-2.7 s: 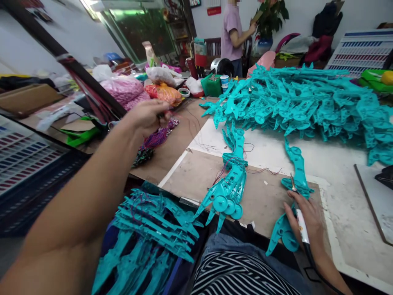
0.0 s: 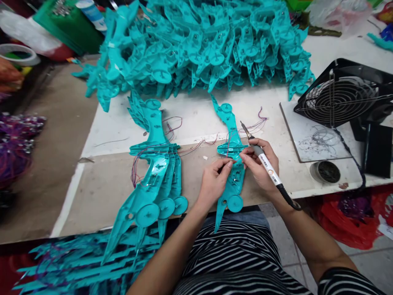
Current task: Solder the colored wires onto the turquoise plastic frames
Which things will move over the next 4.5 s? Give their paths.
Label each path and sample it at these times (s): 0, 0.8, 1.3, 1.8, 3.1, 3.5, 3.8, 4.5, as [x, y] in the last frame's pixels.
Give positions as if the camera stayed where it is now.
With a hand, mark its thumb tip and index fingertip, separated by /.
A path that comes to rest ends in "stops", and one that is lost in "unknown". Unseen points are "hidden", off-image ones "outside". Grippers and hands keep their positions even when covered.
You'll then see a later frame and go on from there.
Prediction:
white soldering iron: [265, 162] [372, 181] [360, 165] [362, 182] [303, 230] [305, 232] [304, 218] [269, 188]
thin red and blue wire: [232, 149] [236, 141] [238, 138] [241, 144] [240, 148] stops
left hand: [231, 163]/[236, 163] [238, 162]/[234, 164] [231, 163]/[229, 163] [247, 165]/[242, 168] [243, 179]/[242, 183] [242, 180]/[242, 182] [242, 180]/[242, 182] [245, 174]/[245, 174]
right hand: [240, 155]/[248, 142] [343, 154]/[335, 152] [338, 146]/[330, 145] [327, 158]/[322, 152] [275, 208]/[267, 202] [276, 208]/[269, 202] [275, 201]/[271, 185] [253, 171]/[247, 161]

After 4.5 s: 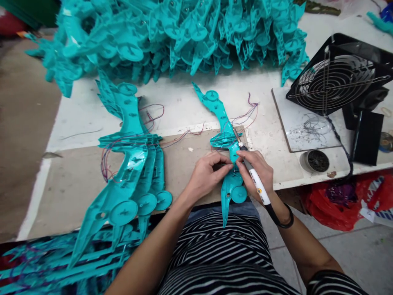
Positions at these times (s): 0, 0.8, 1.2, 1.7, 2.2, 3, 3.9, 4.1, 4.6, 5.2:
white soldering iron: [256, 180] [294, 214] [296, 213] [298, 212] [294, 212] [302, 210] [280, 197] [295, 210] [301, 215] [302, 213]
right hand: [239, 162]/[233, 152] [264, 186]/[257, 183] [264, 185]/[257, 182] [266, 185]/[260, 181] [265, 187]/[257, 184] [269, 182]/[262, 178] [266, 179]/[262, 165] [267, 184]/[264, 175] [267, 184]/[260, 182] [270, 183]/[263, 181]

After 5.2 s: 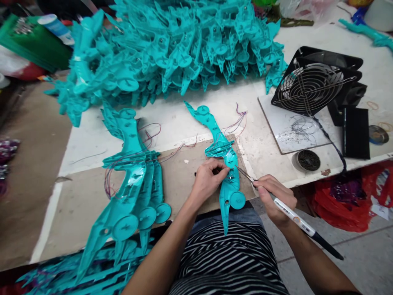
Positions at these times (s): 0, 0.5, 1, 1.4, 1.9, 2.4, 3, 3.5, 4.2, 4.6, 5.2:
white soldering iron: [290, 213] [287, 207] [329, 208] [300, 180] [254, 185] [315, 182] [291, 209] [289, 209] [286, 209] [255, 191] [271, 184]
small round flux tin: [306, 161] [306, 161] [306, 161] [287, 166] [243, 172] [298, 165] stops
left hand: [227, 168]/[227, 171] [226, 168]/[226, 172] [227, 167]/[226, 170] [229, 169]/[227, 172] [232, 165]/[232, 169] [227, 167]/[227, 171] [227, 168]/[227, 171] [227, 168]/[227, 171] [227, 168]/[226, 170] [218, 159]/[206, 144] [230, 166]/[209, 145]
right hand: [259, 187]/[251, 186] [265, 184]/[259, 177] [308, 177]/[312, 166] [276, 173]/[298, 156] [242, 181]/[243, 168] [294, 175]/[316, 159] [261, 185]/[253, 185] [260, 185]/[251, 185] [265, 186]/[260, 175] [242, 181]/[240, 169] [251, 170]/[256, 157]

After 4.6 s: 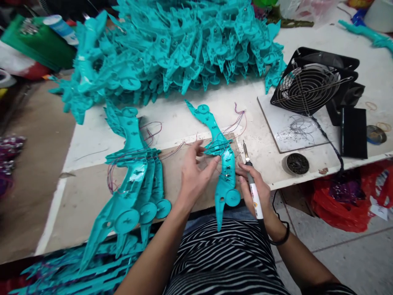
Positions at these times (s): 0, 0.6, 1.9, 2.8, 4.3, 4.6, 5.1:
white soldering iron: [253, 188] [268, 184] [149, 201] hidden [207, 73] [192, 45] [181, 32]
turquoise plastic frame: [222, 151] [220, 154] [117, 169] hidden hidden hidden hidden
stack of wired turquoise frames: [134, 170] [134, 170] [130, 183] outside hidden hidden hidden
left hand: [217, 157]/[206, 142] [230, 164]/[209, 143] [119, 185]/[110, 168] outside unknown
right hand: [240, 179]/[239, 166] [250, 168]/[255, 154] [145, 183]/[159, 161] outside [194, 64]/[200, 58] [185, 43]/[190, 29] [180, 44]/[179, 19]

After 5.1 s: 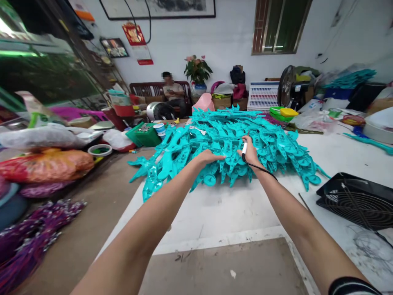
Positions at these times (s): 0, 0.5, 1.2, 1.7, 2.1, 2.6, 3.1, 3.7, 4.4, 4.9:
white soldering iron: [244, 150] [241, 156] hidden outside outside outside outside stops
turquoise plastic frame: hidden [208, 138] [253, 138] outside outside [203, 293] [191, 284] stops
turquoise plastic frame: hidden [220, 138] [281, 125] [249, 266] [235, 242] [235, 242] [238, 247] [241, 279] [239, 263] [227, 256]
turquoise plastic frame: hidden [229, 138] [392, 132] [276, 287] [276, 278] stops
turquoise plastic frame: hidden [235, 135] [389, 94] [282, 265] [277, 261] [277, 261] [277, 261] [312, 275] [309, 287] [309, 287]
turquoise plastic frame: hidden hidden hidden hidden hidden hidden hidden hidden [223, 175] [235, 173]
left hand: [225, 158]/[214, 159] [219, 163]/[210, 152] [294, 291]/[255, 231] outside outside unknown

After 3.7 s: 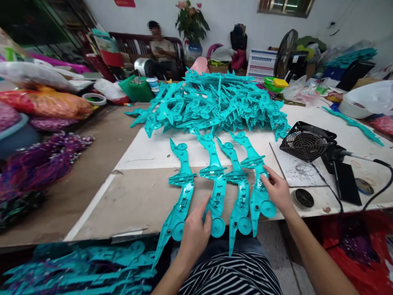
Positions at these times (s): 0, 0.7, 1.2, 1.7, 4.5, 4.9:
turquoise plastic frame: [215, 173] [216, 171] [208, 164] stops
turquoise plastic frame: [255, 163] [245, 149] stops
turquoise plastic frame: hidden [210, 121] [220, 121] [226, 110] hidden hidden
bundle of red and blue wires: [40, 164] [40, 164] [40, 164] [40, 164] hidden outside
left hand: [208, 208]/[212, 193] [205, 197]/[210, 187] [213, 136]/[210, 134] [200, 101]/[202, 107] unknown
right hand: [261, 174]/[260, 165] [213, 123]/[208, 120] [227, 104]/[218, 103] [233, 100]/[224, 96] [191, 162]/[188, 153] [172, 164]/[171, 158]

